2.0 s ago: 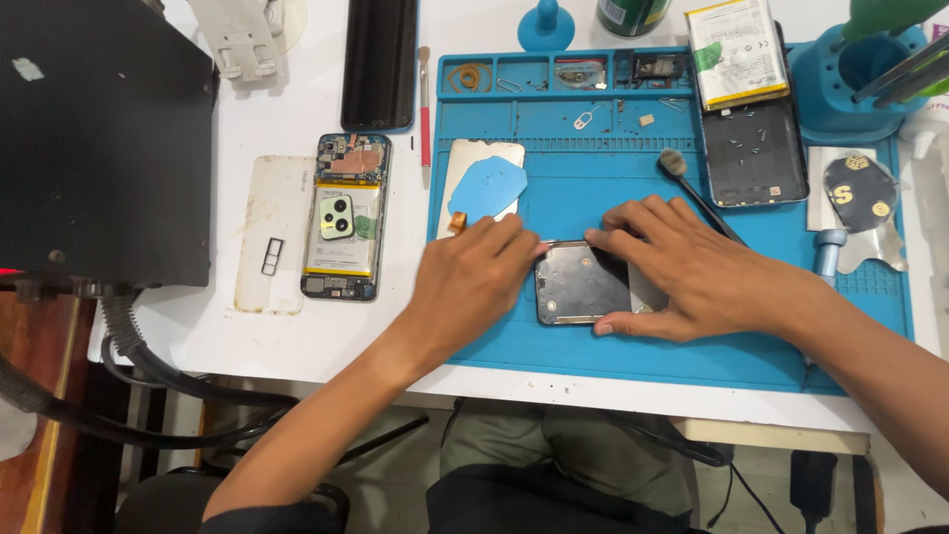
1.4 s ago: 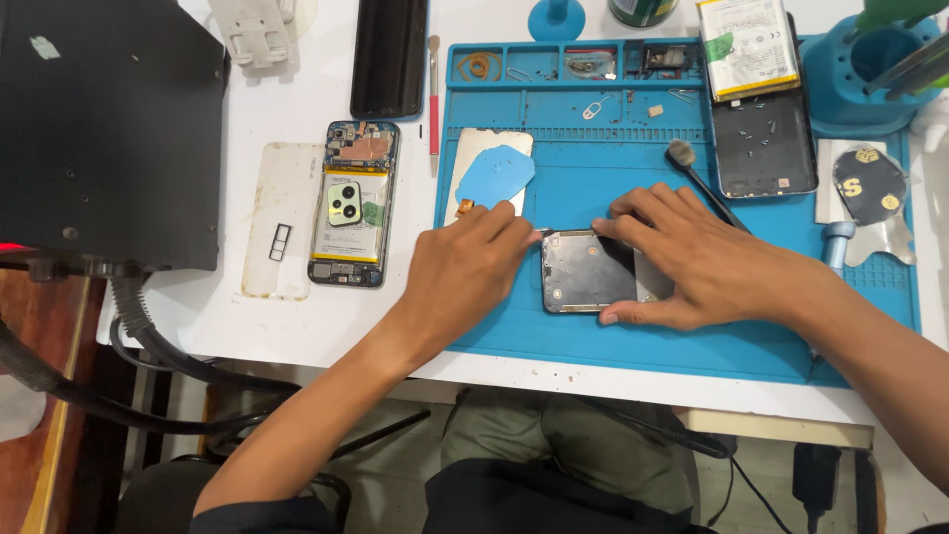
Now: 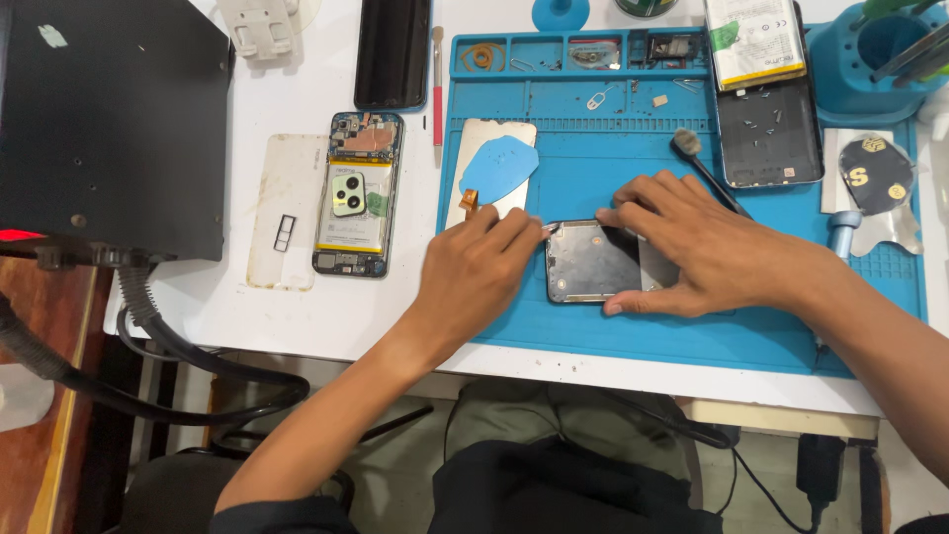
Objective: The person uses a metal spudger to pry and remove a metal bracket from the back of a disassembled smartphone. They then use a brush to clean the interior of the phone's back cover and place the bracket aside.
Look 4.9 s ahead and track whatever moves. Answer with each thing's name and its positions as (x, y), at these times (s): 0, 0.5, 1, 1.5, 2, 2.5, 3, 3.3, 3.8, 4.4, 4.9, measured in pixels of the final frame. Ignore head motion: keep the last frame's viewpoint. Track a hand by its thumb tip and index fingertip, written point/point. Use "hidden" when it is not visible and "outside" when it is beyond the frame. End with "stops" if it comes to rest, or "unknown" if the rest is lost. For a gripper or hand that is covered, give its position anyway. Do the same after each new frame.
thin metal spudger: (549, 228) (553, 234) (562, 231) (557, 229) (555, 230) (570, 227) (612, 219) (589, 215) (550, 210) (566, 233) (602, 225)
left hand: (528, 242)/(531, 233) (529, 255)/(534, 239) (555, 236)/(535, 238) (554, 237)/(534, 239) (551, 236)/(529, 238) (565, 235)/(545, 237) (607, 224)/(593, 220) (614, 219)/(611, 210) (559, 219)/(556, 204) (557, 244)/(555, 228) (590, 237)/(586, 229)
right hand: (614, 318)/(600, 218) (610, 322)/(598, 224) (609, 320)/(597, 218) (610, 322)/(599, 221) (609, 322)/(596, 220) (609, 325)/(593, 216) (623, 327)/(609, 181) (628, 228)/(632, 186) (635, 208)/(632, 186) (625, 234)/(611, 211) (628, 237)/(620, 199)

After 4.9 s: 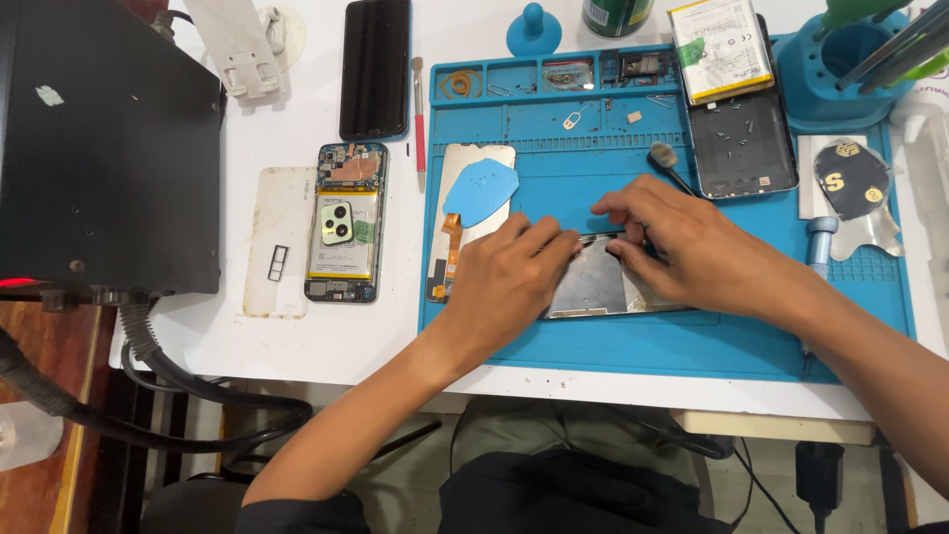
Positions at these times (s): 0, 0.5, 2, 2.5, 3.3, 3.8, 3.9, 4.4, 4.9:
thin metal spudger: (583, 239) (583, 229) (516, 248) (515, 250) (514, 262) (515, 245) (518, 244) (537, 245) (543, 244)
left hand: (572, 251)/(567, 243) (575, 238)/(564, 236) (502, 262)/(505, 245) (504, 262)/(501, 249) (505, 274)/(501, 264) (507, 255)/(501, 247) (506, 255)/(505, 244) (506, 266)/(524, 239) (509, 267)/(528, 241)
right hand: (610, 249)/(600, 212) (608, 248)/(600, 223) (582, 277)/(578, 239) stops

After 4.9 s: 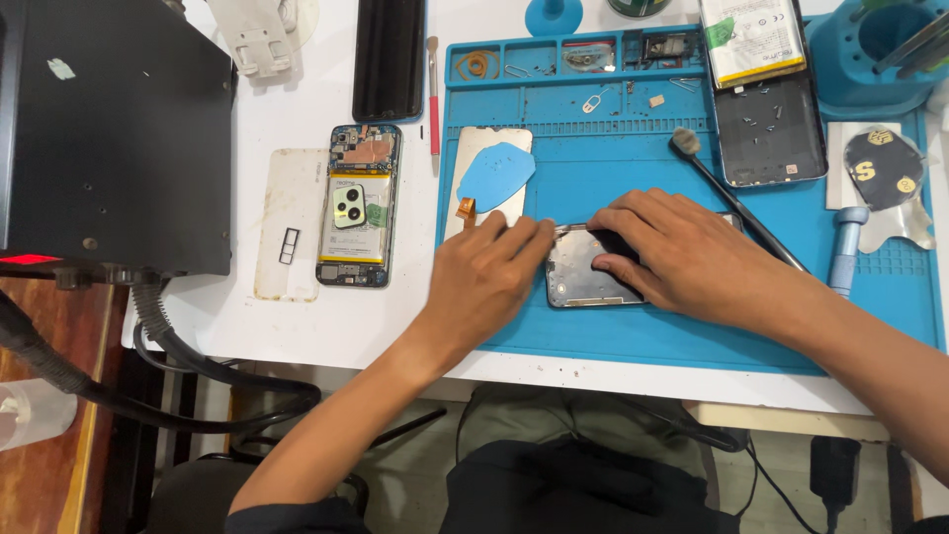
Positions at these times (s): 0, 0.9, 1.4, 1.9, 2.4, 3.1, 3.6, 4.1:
thin metal spudger: (559, 230) (598, 228) (621, 225) (607, 232) (644, 229) hidden hidden hidden
left hand: (524, 253)/(544, 226) (572, 248)/(580, 228) (599, 254)/(601, 234) (583, 249)/(589, 235) (609, 251)/(618, 239) (692, 249)/(693, 235) (712, 270)/(702, 241) (731, 276)/(726, 239)
right hand: (598, 271)/(597, 229) (600, 274)/(617, 203) (609, 275)/(625, 197) (663, 280)/(672, 248) (703, 288)/(701, 272) (705, 289)/(738, 217) (718, 272)/(719, 202) (713, 270)/(708, 206)

